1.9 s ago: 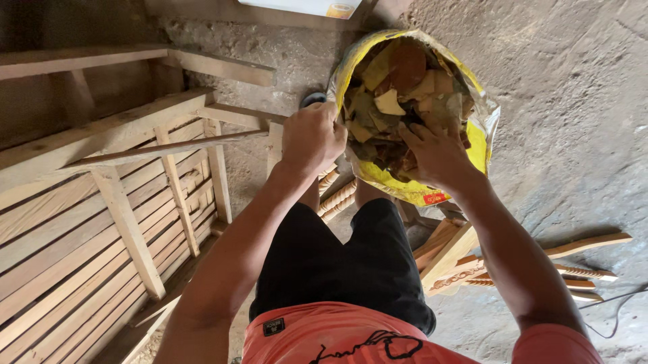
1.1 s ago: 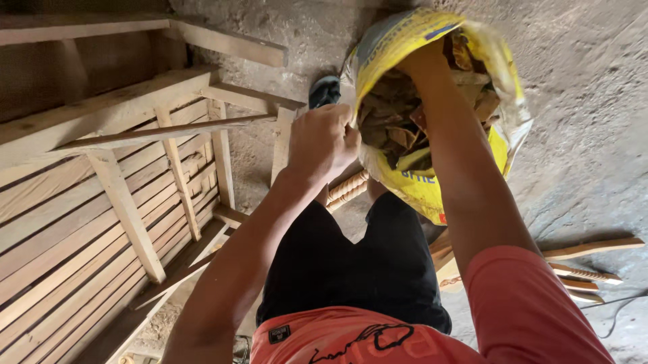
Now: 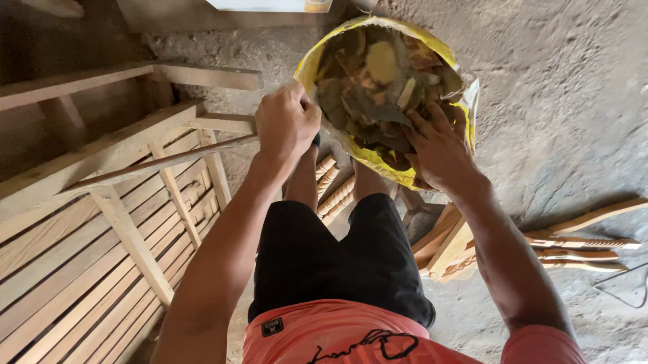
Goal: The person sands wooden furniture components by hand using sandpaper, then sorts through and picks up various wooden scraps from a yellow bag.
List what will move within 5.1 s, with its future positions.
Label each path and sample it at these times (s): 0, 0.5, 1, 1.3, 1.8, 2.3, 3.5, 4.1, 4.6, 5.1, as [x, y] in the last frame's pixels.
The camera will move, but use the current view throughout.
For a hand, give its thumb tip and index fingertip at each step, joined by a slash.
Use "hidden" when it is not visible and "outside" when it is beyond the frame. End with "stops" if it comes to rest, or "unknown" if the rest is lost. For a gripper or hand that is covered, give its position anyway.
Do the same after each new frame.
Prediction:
yellow woven sack of scraps: [387, 99] [390, 89] [390, 82] [383, 93] [381, 90] [378, 103] [369, 79] [360, 85] [359, 69] [351, 40]
left hand: [309, 102]/[303, 105] [312, 106]/[306, 111] [309, 103]/[305, 104] [297, 86]/[291, 87] [348, 102]/[349, 88] [364, 44]/[352, 44] [338, 59]/[321, 40] [316, 71]/[307, 66] [329, 50]/[338, 30] [319, 82]/[316, 87]
right hand: [410, 153]/[408, 125] [396, 172]/[395, 166] [344, 66]/[364, 11] [369, 130]/[357, 111] [385, 149]/[368, 137] [382, 158]/[375, 142] [413, 97]/[439, 89] [403, 126]/[406, 107] [394, 119]/[395, 96] [427, 184]/[445, 164]

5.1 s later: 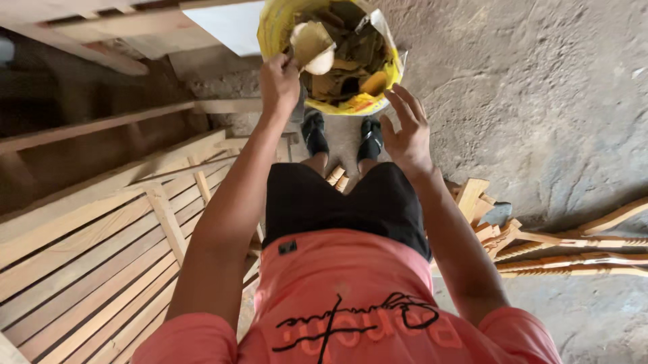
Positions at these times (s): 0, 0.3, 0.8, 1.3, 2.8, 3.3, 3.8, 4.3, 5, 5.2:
gray sandpaper sheet: [312, 42] [319, 59] [359, 155] [327, 87] [320, 81] [287, 43] [278, 47] [274, 35] [326, 52] [326, 59]
left hand: [292, 56]/[292, 63] [296, 63]/[302, 75] [356, 149]/[348, 154] [327, 94]/[323, 90] [314, 74]/[301, 85] [277, 39]/[269, 53] [266, 42]/[260, 55] [262, 29]/[256, 40] [322, 63]/[318, 67] [322, 70]/[320, 75]
right hand: [385, 115]/[389, 88] [387, 151]/[399, 121] [377, 171]/[378, 164] [348, 85]/[347, 80] [326, 95]/[324, 104] [339, 23]/[331, 13] [348, 44]/[341, 35] [321, 50]/[323, 45] [342, 54]/[334, 60] [356, 71]/[350, 73]

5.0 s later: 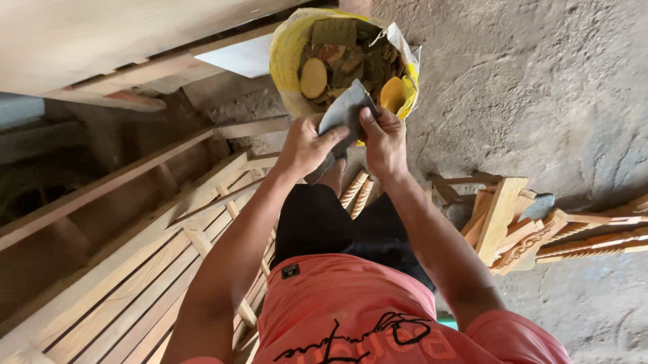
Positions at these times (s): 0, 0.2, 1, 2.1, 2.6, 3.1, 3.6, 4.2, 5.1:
yellow woven sack of scraps: [344, 69] [344, 69] [344, 69] [344, 69] [344, 69] [344, 69] [338, 89] [356, 92] [347, 91]
gray sandpaper sheet: [346, 113] [348, 125] [377, 177] [408, 174] [320, 143] hidden hidden hidden hidden
dark sandpaper piece: hidden hidden hidden [490, 179] [346, 120] hidden hidden hidden hidden
left hand: [344, 129]/[340, 130] [345, 139]/[343, 141] [382, 211]/[373, 198] [394, 167]/[409, 150] [304, 144]/[304, 136] [365, 102]/[369, 89] [389, 107]/[380, 102] [335, 104]/[335, 98] [303, 93]/[320, 91]
right hand: [364, 113]/[356, 118] [381, 132]/[375, 133] [397, 177]/[386, 171] [496, 191]/[490, 193] [356, 143]/[366, 124] [379, 126]/[382, 121] [401, 152]/[393, 149] [428, 151]/[432, 155] [428, 151]/[430, 154]

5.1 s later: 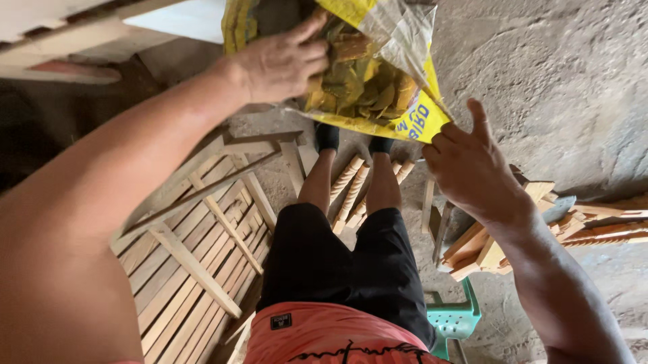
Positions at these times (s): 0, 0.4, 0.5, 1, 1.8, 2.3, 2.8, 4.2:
yellow woven sack of scraps: [339, 63] [342, 66] [345, 68] [354, 66] [336, 59] [342, 66] [344, 65] [315, 72]
small gray sandpaper scrap: hidden [295, 69] [304, 52] [297, 21] hidden hidden hidden hidden
tan sandpaper scrap: hidden hidden hidden hidden hidden [298, 48] [331, 69] hidden
left hand: [278, 76]/[301, 73] [303, 69]/[301, 50] [310, 61]/[298, 50] [299, 21]/[290, 23] [394, 80]/[390, 80] [304, 43]/[306, 43] [327, 56]/[332, 39] [411, 96]/[410, 104]
right hand: [435, 157]/[437, 161] [429, 160]/[430, 167] [430, 160]/[429, 165] [430, 160]/[428, 163] [418, 159]/[418, 162] [423, 159]/[421, 161] [419, 165]/[418, 162] [382, 200]/[384, 200]

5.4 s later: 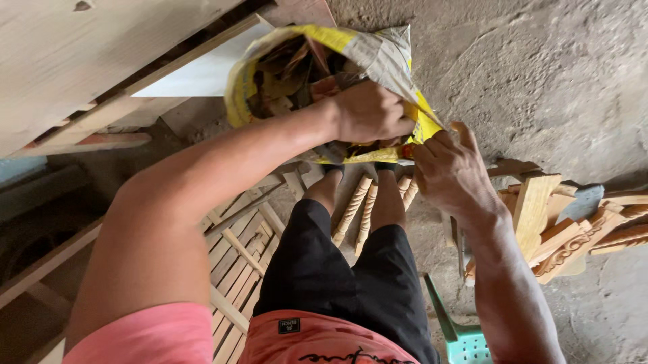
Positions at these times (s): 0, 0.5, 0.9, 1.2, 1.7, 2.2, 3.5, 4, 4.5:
yellow woven sack of scraps: [326, 93] [315, 78] [303, 101] [299, 99] [287, 94] [289, 91] [299, 92] [281, 78] [281, 78]
worn gray sandpaper pieces: hidden hidden hidden hidden hidden [278, 94] hidden [280, 158] [281, 148]
left hand: [401, 123]/[388, 120] [278, 97]/[300, 91] [302, 94]/[311, 87] [273, 89]/[298, 90] [337, 115]/[333, 115] [260, 92]/[263, 85] [314, 181]/[314, 177] [299, 159]/[284, 148] [279, 156]/[273, 151]
right hand: [415, 157]/[417, 157] [407, 150]/[406, 156] [386, 179]/[386, 183] [384, 175]/[385, 179] [370, 171]/[367, 170] [376, 167]/[374, 166] [345, 188]/[341, 183] [284, 148]/[296, 152] [291, 110]/[294, 105]

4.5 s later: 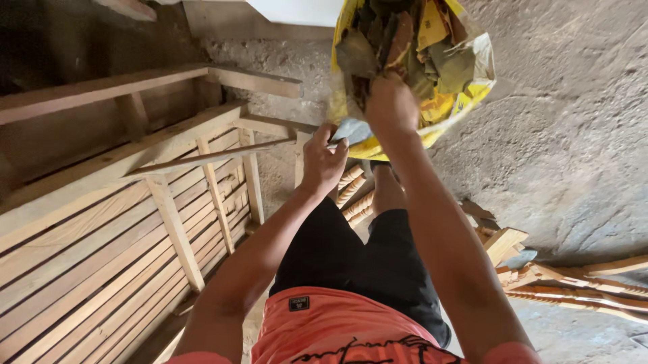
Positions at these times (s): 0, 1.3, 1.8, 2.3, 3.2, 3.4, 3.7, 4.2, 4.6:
worn gray sandpaper pieces: [351, 131] [352, 124] [374, 122] [359, 110] [342, 91] [348, 83] [337, 75] [321, 65] [324, 95]
left hand: [345, 138]/[341, 130] [348, 129]/[355, 120] [373, 130]/[366, 126] [357, 119]/[357, 116] [329, 82]/[321, 84] [331, 83]/[326, 90] [316, 70]/[313, 80] [298, 62]/[292, 63] [312, 89]/[306, 81]
right hand: [369, 97]/[376, 94] [397, 60]/[406, 50] [387, 133]/[387, 131] [425, 80]/[440, 67] [427, 136]/[427, 144] [404, 151]/[403, 148] [418, 138]/[405, 139] [415, 115]/[419, 99] [371, 81]/[371, 36]

